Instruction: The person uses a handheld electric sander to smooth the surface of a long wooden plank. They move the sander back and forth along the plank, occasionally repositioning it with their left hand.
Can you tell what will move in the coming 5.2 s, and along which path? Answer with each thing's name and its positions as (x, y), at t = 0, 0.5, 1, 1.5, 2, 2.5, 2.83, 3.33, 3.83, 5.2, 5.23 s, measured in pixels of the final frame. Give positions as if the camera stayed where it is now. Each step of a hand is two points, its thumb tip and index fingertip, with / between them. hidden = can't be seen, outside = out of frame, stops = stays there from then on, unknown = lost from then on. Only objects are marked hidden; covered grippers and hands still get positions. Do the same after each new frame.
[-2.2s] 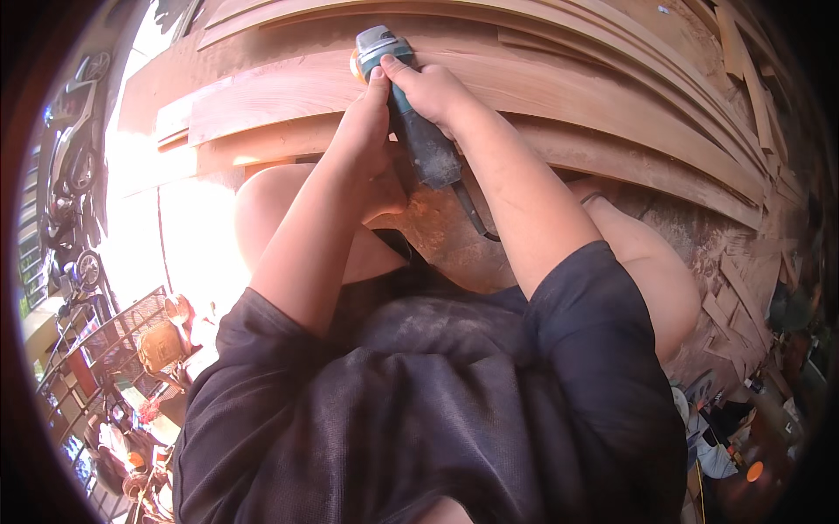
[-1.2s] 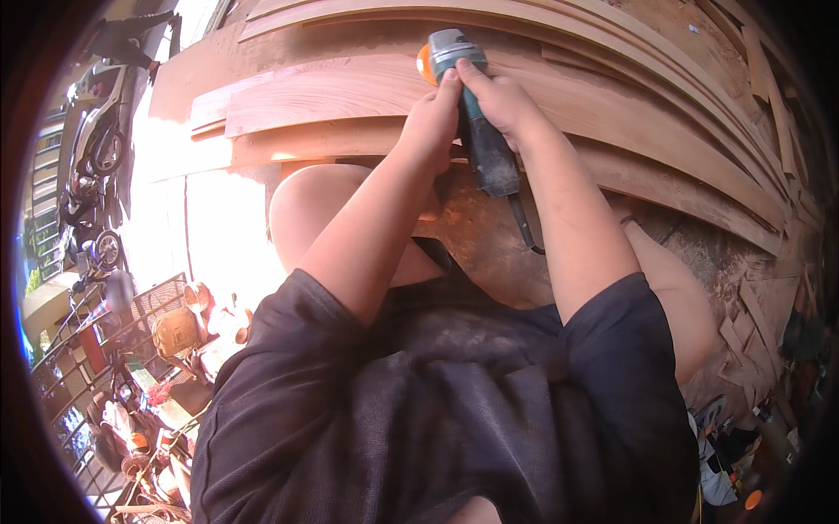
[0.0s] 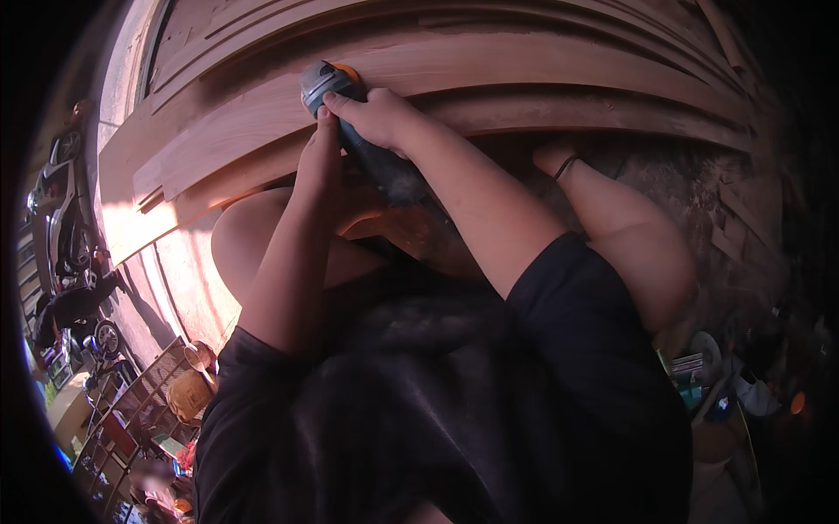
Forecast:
teal electric sander with orange disc: (361, 135) (527, 131) (415, 132) (491, 134) (499, 117) (461, 114) (561, 120) (324, 123) (538, 94) (430, 132) (409, 134)
left hand: (328, 105)/(358, 122) (517, 93)/(512, 119) (386, 96)/(396, 117) (474, 98)/(477, 120) (493, 72)/(489, 101) (434, 82)/(439, 106) (561, 82)/(546, 109) (283, 96)/(306, 110) (529, 54)/(525, 88) (407, 99)/(417, 120) (384, 102)/(398, 123)
right hand: (326, 99)/(359, 112) (525, 86)/(508, 107) (393, 85)/(399, 114) (480, 91)/(473, 114) (499, 68)/(482, 91) (437, 70)/(437, 103) (568, 74)/(534, 94) (288, 86)/(308, 108) (538, 47)/(510, 73) (425, 87)/(421, 112) (396, 89)/(399, 115)

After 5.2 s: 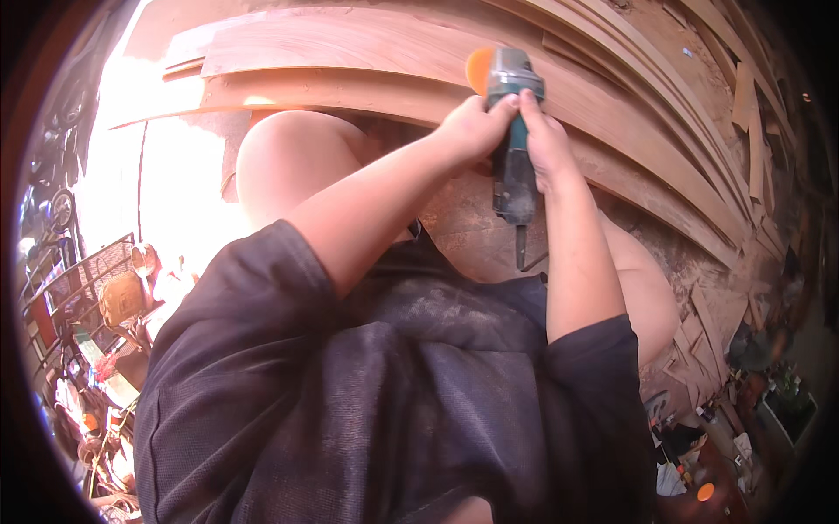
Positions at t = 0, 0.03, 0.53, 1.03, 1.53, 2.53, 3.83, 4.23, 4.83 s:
teal electric sander with orange disc: (514, 135) (496, 127) (540, 151) (532, 138) (534, 146) (558, 143) (666, 179) (645, 168) (660, 183)
left hand: (519, 98)/(503, 118) (500, 90)/(486, 112) (545, 120)/(526, 134) (540, 104)/(519, 115) (536, 111)/(522, 119) (561, 109)/(542, 115) (677, 158)/(654, 173) (661, 144)/(635, 151) (673, 160)/(650, 165)
right hand: (535, 97)/(509, 113) (511, 84)/(490, 104) (555, 113)/(532, 129) (550, 98)/(523, 113) (547, 106)/(523, 122) (574, 105)/(553, 122) (681, 154)/(657, 159) (666, 140)/(640, 142) (677, 155)/(652, 160)

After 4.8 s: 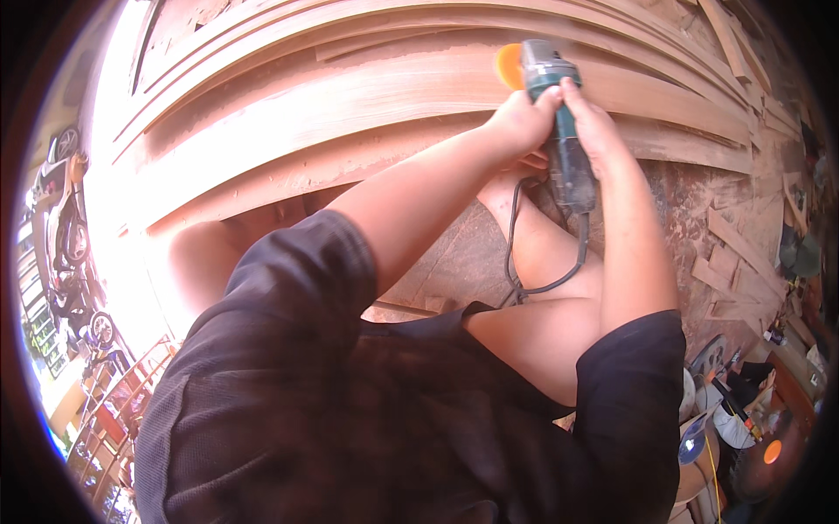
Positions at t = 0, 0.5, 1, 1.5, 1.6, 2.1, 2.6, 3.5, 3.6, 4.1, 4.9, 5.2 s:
teal electric sander with orange disc: (561, 127) (491, 143) (569, 166) (457, 162) (414, 168) (565, 150) (415, 130) (476, 136) (414, 145) (545, 161) (617, 181) (572, 163)
long wooden plank: (419, 83) (419, 83) (419, 83) (419, 83) (419, 83) (419, 83) (419, 83) (419, 83) (419, 83) (419, 83) (333, 103) (276, 109)
left hand: (556, 88)/(543, 109) (483, 104)/(476, 120) (568, 135)/(555, 149) (439, 126)/(450, 139) (386, 136)/(405, 142) (567, 112)/(553, 140) (390, 88)/(408, 109) (461, 94)/(465, 112) (392, 106)/(409, 115) (541, 128)/(536, 149) (366, 119)/(356, 78) (222, 165)/(214, 129)
right hand: (563, 77)/(541, 102) (491, 93)/(479, 121) (576, 123)/(554, 140) (446, 116)/(446, 142) (391, 123)/(409, 143) (576, 102)/(553, 120) (395, 79)/(407, 108) (467, 85)/(462, 114) (391, 99)/(409, 126) (554, 116)/(533, 132) (684, 169)/(608, 135) (654, 149)/(559, 119)

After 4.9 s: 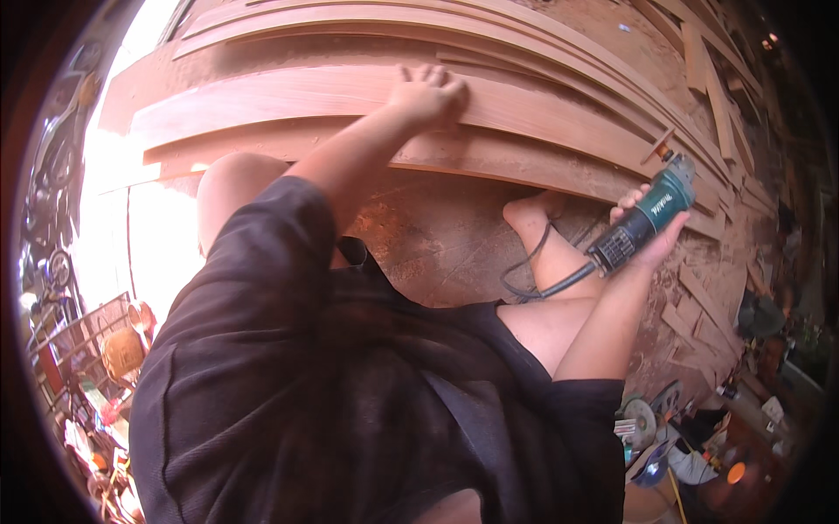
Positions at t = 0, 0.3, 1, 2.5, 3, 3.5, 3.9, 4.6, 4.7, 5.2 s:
teal electric sander with orange disc: (645, 216) (625, 197) (492, 154) (457, 131) (480, 133) (461, 139) (516, 178) (487, 176) (515, 180) (405, 157)
long wooden plank: (426, 94) (361, 77) (370, 90) stops
left hand: (453, 119)/(454, 82) (289, 108)/(297, 70) (498, 112)/(486, 141) (441, 87)/(445, 110) (483, 87)/(480, 115) (448, 98)/(446, 118) (522, 138)/(505, 158) (481, 136)/(475, 158) (519, 142)/(505, 164) (392, 116)/(402, 138)
right hand: (689, 214)/(645, 184) (677, 197)/(625, 166) (507, 110)/(478, 127) (451, 80)/(434, 110) (495, 87)/(469, 108) (458, 89)/(441, 118) (533, 137)/(504, 147) (494, 132)/(474, 152) (531, 139)/(505, 151) (401, 110)/(403, 137)

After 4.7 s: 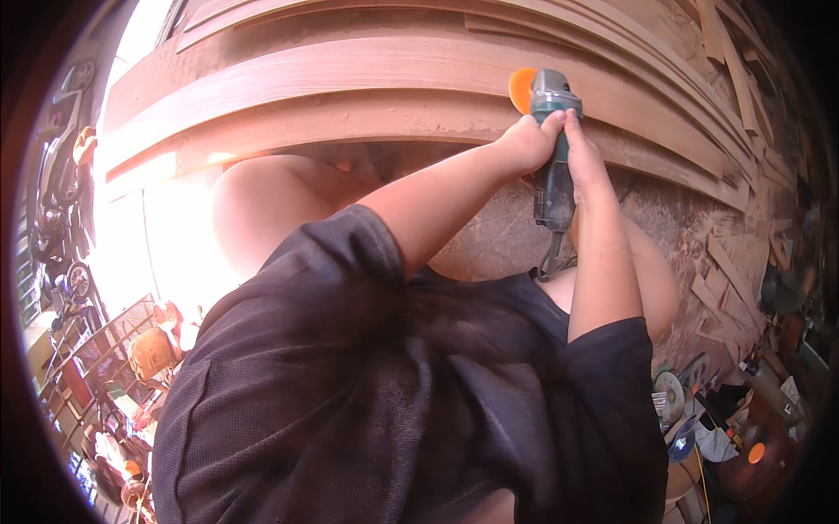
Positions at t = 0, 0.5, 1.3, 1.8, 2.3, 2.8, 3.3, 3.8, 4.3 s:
teal electric sander with orange disc: (556, 149) (444, 130) (532, 136) (451, 121) (575, 154) (481, 134) (627, 162) (523, 111) (634, 143)
left hand: (560, 112)/(544, 133) (430, 88)/(438, 111) (544, 96)/(526, 122) (430, 81)/(440, 108) (586, 120)/(560, 139) (467, 94)/(475, 117) (640, 129)/(614, 149) (515, 69)/(508, 92) (647, 112)/(623, 137)
right hand: (570, 109)/(542, 121) (439, 82)/(438, 110) (554, 95)/(522, 107) (436, 76)/(437, 106) (593, 117)/(562, 124) (476, 88)/(474, 115) (644, 130)/(615, 135) (525, 65)/(513, 95) (649, 110)/(621, 118)

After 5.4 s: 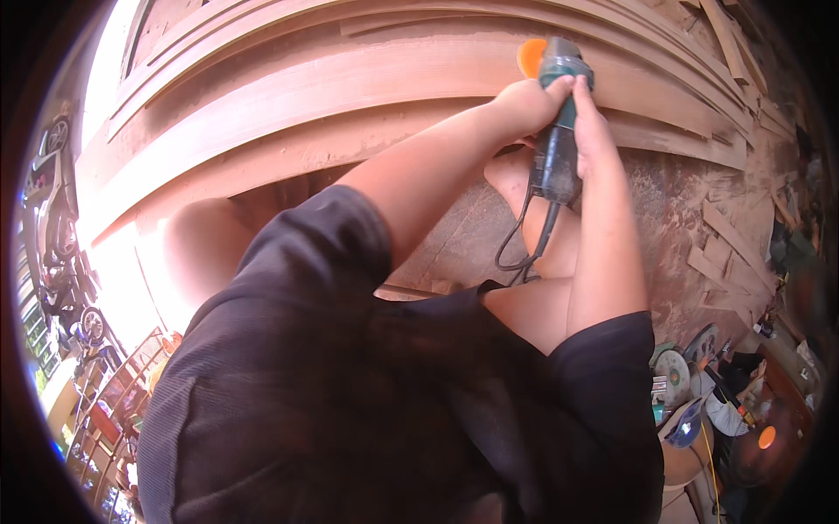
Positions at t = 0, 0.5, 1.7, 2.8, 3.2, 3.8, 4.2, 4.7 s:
teal electric sander with orange disc: (560, 121) (440, 127) (536, 148) (542, 141) (474, 126) (490, 145) (484, 113) (448, 112)
left hand: (566, 78)/(549, 107) (414, 90)/(428, 109) (540, 106)/(529, 127) (541, 101)/(527, 123) (466, 80)/(463, 106) (483, 106)/(480, 132) (478, 66)/(472, 99) (419, 72)/(428, 94)
right hand: (572, 73)/(541, 90) (421, 81)/(430, 110) (554, 104)/(528, 121) (553, 95)/(529, 111) (479, 76)/(465, 101) (495, 98)/(476, 119) (493, 62)/(475, 84) (430, 63)/(431, 97)

